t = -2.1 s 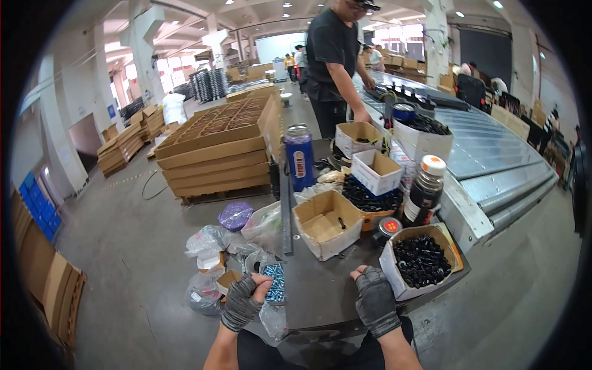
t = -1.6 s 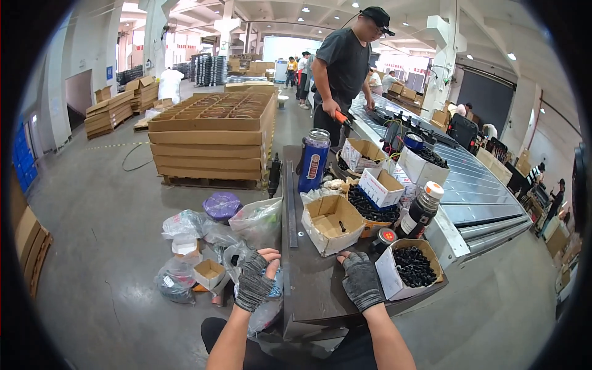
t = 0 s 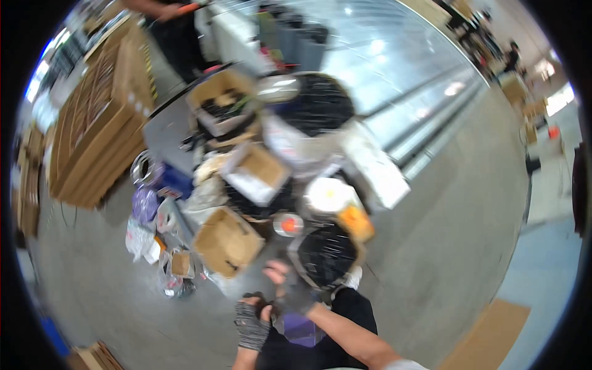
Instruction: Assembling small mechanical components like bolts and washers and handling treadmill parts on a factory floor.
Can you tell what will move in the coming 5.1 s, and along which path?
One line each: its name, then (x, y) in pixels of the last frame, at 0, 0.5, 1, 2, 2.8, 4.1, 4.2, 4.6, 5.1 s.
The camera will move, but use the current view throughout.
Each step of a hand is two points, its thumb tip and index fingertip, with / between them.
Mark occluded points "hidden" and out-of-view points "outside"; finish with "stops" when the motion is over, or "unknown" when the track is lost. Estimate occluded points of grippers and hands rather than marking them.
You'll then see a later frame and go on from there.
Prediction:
left hand: (268, 307)/(263, 300) (267, 296)/(260, 292) (399, 193)/(393, 189) (485, 121)/(480, 123) (468, 72)/(465, 73) outside outside outside outside
right hand: (280, 284)/(271, 272) (405, 315)/(403, 316) (483, 265)/(484, 270) (522, 149)/(524, 150) (496, 98)/(497, 98) (407, 4)/(409, 5) outside outside outside

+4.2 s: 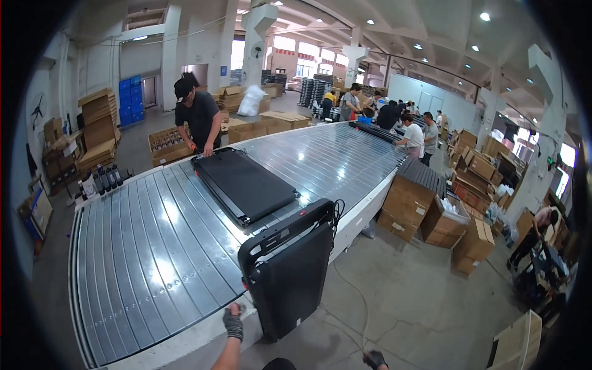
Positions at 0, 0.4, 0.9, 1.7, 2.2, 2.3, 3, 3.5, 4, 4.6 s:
black treadmill deck with power cord: (290, 276) (290, 276) (299, 278) (293, 330) (251, 348) (236, 356) outside outside outside (118, 353)
left hand: (227, 305)/(230, 306) (223, 280)/(230, 279) (247, 276)/(250, 278) (206, 348)/(216, 348) (172, 330)/(181, 329) (161, 336)/(170, 335) unknown
right hand: (359, 352)/(359, 357) (338, 267)/(332, 272) (330, 245)/(326, 247) (297, 304)/(292, 308) (252, 327)/(248, 327) (246, 332)/(242, 332) (159, 364)/(156, 365) outside outside outside

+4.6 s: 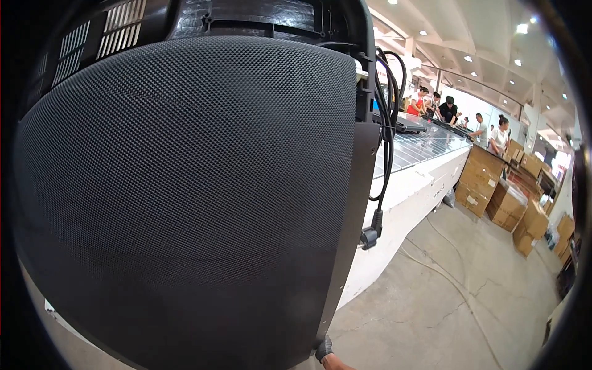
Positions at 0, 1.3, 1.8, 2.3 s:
black treadmill deck with power cord: (199, 222) hidden (233, 152) (233, 152)
left hand: outside (56, 285)/(94, 295) unknown
right hand: (322, 330)/(312, 327) (412, 155)/(395, 184) outside unknown

